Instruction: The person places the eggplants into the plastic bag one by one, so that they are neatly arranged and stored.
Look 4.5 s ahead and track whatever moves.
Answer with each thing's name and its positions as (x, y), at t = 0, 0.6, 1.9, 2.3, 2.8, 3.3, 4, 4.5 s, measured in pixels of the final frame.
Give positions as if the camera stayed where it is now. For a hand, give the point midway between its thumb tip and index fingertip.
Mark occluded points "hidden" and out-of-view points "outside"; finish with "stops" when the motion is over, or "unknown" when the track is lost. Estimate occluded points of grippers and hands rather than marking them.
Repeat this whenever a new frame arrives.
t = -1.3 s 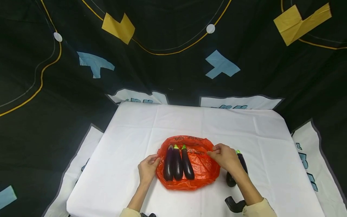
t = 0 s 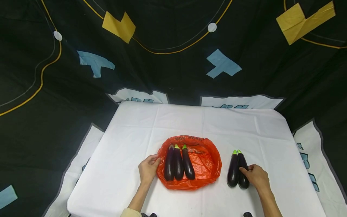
dark purple eggplant: (243, 171) (243, 170) (248, 169) (244, 164) (235, 158) (221, 154) (200, 160) (197, 163)
right hand: (240, 168) (240, 169) (244, 166) (240, 162) (232, 157) (217, 153) (196, 160) (193, 162)

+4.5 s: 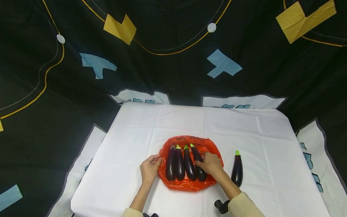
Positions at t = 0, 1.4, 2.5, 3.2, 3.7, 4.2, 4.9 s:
right hand: (195, 162) (192, 164) (193, 160) (217, 149) (238, 166) (234, 170) (234, 168)

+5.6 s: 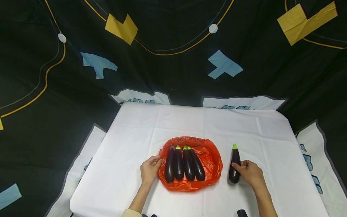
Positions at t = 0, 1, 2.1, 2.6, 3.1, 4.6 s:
dark purple eggplant: (235, 165) (207, 156) (205, 162) (207, 163) stops
right hand: (232, 164) (204, 156) (202, 164) stops

